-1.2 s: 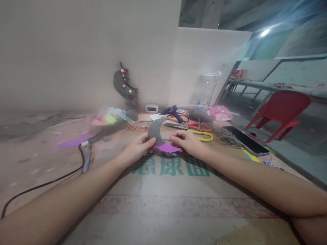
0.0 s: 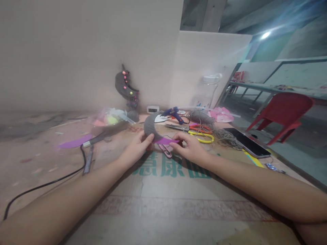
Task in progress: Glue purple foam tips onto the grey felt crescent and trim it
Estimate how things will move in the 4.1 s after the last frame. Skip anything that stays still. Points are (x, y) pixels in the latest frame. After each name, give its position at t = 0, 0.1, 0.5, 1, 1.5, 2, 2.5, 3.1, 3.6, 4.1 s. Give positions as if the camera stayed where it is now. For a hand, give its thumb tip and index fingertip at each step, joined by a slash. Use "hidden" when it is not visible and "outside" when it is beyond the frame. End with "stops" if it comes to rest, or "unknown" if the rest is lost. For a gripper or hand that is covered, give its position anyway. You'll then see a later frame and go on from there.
purple crescent wrapped in grey yarn: (150, 128) (149, 129) (154, 135) (155, 134) (155, 135) (153, 132) stops
grey yarn strand: (171, 142) (169, 141) (167, 152) (165, 150) (165, 152) (166, 146) (175, 137) (173, 178) stops
left hand: (157, 134)/(155, 137) (156, 134)/(155, 135) (154, 133)/(153, 142) (154, 134)/(152, 147) (157, 139)/(152, 149) (155, 133)/(153, 145) stops
right hand: (170, 143)/(173, 145) (170, 146)/(173, 148) (166, 158)/(168, 155) (166, 146)/(165, 149) (165, 149)/(166, 155) (169, 144)/(168, 149) (185, 133)/(183, 135) (179, 144)/(178, 145) (176, 122)/(181, 116) (172, 116)/(175, 116)

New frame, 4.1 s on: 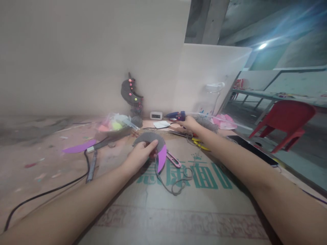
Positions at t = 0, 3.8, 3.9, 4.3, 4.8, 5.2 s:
blue hot glue gun: (177, 116) hidden (187, 152) (188, 151) (188, 149) (187, 141)

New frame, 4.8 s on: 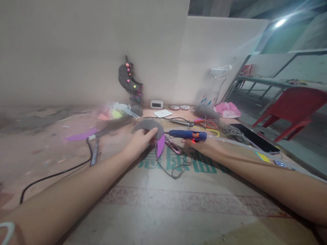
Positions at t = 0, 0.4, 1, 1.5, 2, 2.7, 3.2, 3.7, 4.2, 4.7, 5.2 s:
blue hot glue gun: (189, 135) (188, 127) (173, 104) (174, 105) stops
grey yarn strand: (176, 171) (176, 171) (176, 171) (176, 171) (176, 171) (161, 164) (152, 164) (180, 132) (186, 142) (178, 140) (185, 135)
right hand: (181, 138)/(184, 138) (184, 131)/(188, 137) (171, 110)/(174, 109) (172, 111)/(175, 113) (178, 118)/(179, 112) (162, 178)/(166, 166) (165, 200)/(147, 174) (189, 132)/(188, 133) (185, 143)/(181, 137) (180, 143)/(181, 147) (199, 127)/(200, 127)

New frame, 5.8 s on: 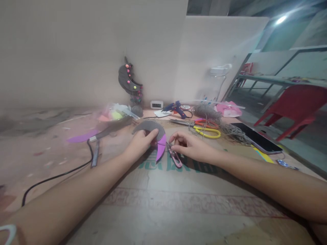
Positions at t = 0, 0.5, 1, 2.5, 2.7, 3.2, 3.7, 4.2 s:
purple crescent wrapped in grey yarn: (157, 127) (159, 129) (160, 130) stops
left hand: (159, 129)/(155, 141) (160, 132)/(156, 143) (163, 134)/(158, 145) (166, 137)/(159, 149) (166, 138)/(159, 150) (168, 140)/(160, 150) (166, 138)/(158, 149) (166, 137)/(159, 148)
right hand: (171, 148)/(171, 144) (174, 138)/(174, 140) (174, 141)/(173, 143) (171, 147)/(171, 147) (171, 145)/(172, 147) (172, 142)/(173, 147) (181, 130)/(175, 128) (176, 134)/(177, 135)

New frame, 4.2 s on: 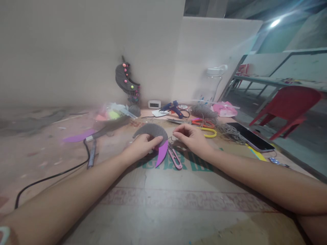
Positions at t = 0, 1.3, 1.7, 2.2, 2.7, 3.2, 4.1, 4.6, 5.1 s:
right hand: (174, 134)/(174, 135) (169, 140)/(169, 144) (171, 133)/(172, 144) (176, 130)/(174, 131) (177, 134)/(176, 134) (182, 137)/(177, 135) (177, 135)/(177, 135) (181, 138)/(178, 139) (186, 144)/(180, 146)

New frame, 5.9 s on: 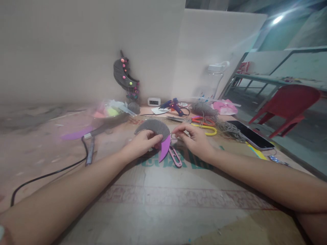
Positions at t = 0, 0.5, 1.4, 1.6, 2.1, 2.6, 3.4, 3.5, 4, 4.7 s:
purple crescent wrapped in grey yarn: (160, 127) (161, 127) (162, 129) (162, 128) (162, 128) (161, 128) (159, 126) (160, 126) (160, 126) (155, 122)
left hand: (164, 135)/(158, 146) (164, 136)/(159, 146) (165, 137)/(159, 147) (165, 136)/(158, 147) (165, 136)/(158, 147) (164, 135)/(158, 145) (162, 131)/(157, 143) (161, 131)/(156, 143) (162, 132)/(157, 144) (157, 127)/(155, 137)
right hand: (177, 132)/(174, 134) (174, 131)/(173, 135) (167, 140)/(171, 145) (168, 136)/(170, 143) (170, 133)/(172, 142) (170, 139)/(169, 140) (175, 127)/(168, 128) (179, 125)/(174, 126) (176, 130)/(174, 129) (170, 137)/(172, 140)

